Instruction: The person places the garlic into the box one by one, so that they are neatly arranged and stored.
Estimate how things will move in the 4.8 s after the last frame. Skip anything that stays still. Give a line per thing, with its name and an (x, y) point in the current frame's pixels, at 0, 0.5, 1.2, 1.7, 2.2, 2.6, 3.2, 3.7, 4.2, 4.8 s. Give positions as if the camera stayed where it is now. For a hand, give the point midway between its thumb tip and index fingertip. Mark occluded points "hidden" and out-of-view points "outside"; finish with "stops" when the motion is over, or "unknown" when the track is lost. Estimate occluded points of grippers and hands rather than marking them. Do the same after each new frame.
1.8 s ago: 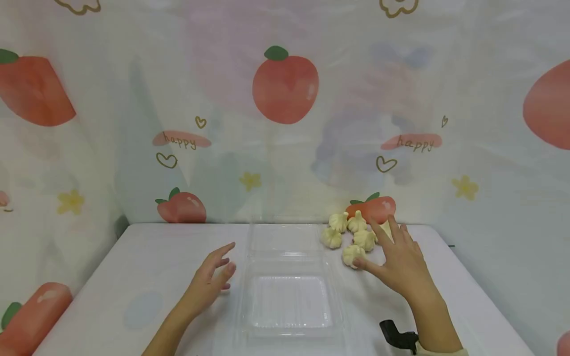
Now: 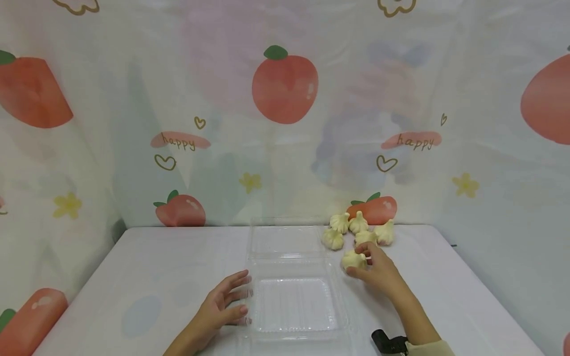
white garlic bulb: (352, 262) (352, 264) (348, 256) (344, 255) (339, 254) (335, 256) (323, 262) (316, 267) (309, 274) (300, 282)
right hand: (360, 260) (358, 262) (353, 253) (349, 252) (344, 250) (339, 255) (328, 261) (321, 265) (313, 272) (303, 281)

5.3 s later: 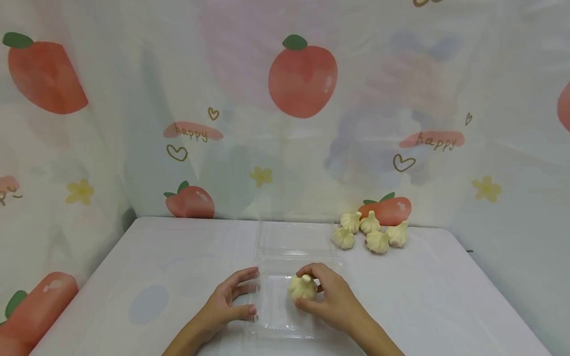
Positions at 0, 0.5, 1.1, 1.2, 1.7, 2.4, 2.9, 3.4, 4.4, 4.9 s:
white garlic bulb: (301, 289) (296, 299) (291, 309) (290, 309) (272, 313) stops
right hand: (306, 287) (299, 298) (300, 304) (300, 305) (294, 310) (301, 305) (315, 286) (327, 275) (353, 253) (370, 245)

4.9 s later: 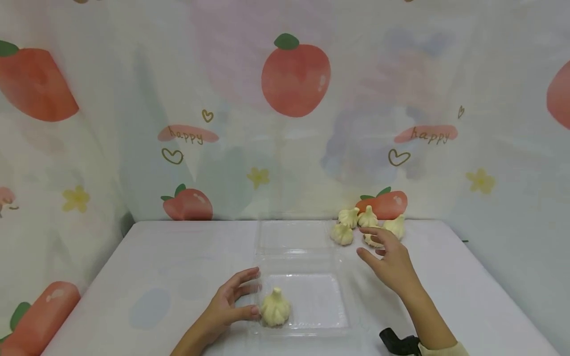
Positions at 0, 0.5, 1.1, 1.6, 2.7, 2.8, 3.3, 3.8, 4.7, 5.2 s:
white garlic bulb: (372, 236) (372, 236) (372, 236) (372, 236) (365, 237) (363, 238) (365, 235) (363, 226) (339, 228) (324, 229)
right hand: (368, 240) (384, 234) (390, 235) (395, 232) (373, 231) (372, 232) (372, 228) (370, 219) (345, 224) (331, 227)

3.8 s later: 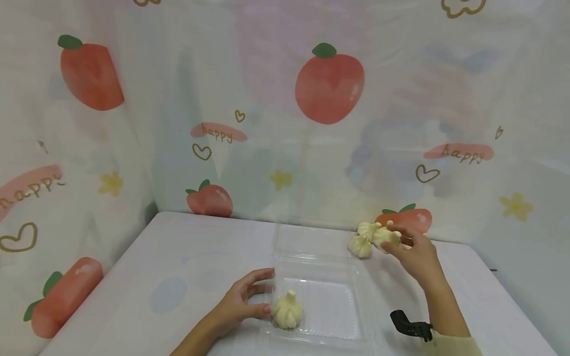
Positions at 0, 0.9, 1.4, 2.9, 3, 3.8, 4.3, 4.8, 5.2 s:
white garlic bulb: (385, 238) (361, 239) (347, 238) (296, 276) (296, 276) (286, 285) (288, 283) stops
right hand: (392, 233) (367, 235) (353, 237) (302, 275) (301, 277) (295, 283) (297, 277) (321, 261) (366, 234)

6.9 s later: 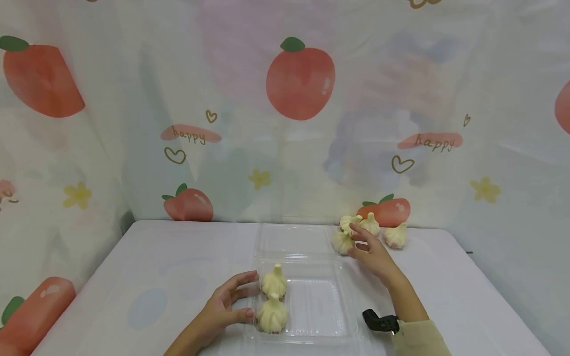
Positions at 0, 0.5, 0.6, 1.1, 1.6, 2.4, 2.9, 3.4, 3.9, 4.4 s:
white garlic bulb: (343, 242) (346, 250) (345, 253) (345, 257) (347, 257) (354, 254) (355, 255) (346, 258) (335, 261) (320, 276)
right hand: (359, 237) (354, 246) (354, 248) (350, 249) (352, 250) (359, 247) (360, 247) (352, 252) (343, 255) (328, 273)

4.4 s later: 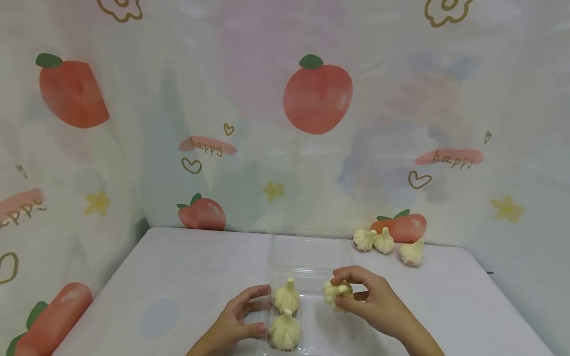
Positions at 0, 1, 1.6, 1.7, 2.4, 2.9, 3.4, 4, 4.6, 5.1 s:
white garlic bulb: (337, 294) (320, 317) (314, 330) (314, 329) (315, 333) (314, 333) (318, 334) stops
right hand: (344, 290) (327, 313) (320, 325) (320, 325) (321, 330) (319, 332) (324, 320) (375, 255) (435, 223) (440, 236)

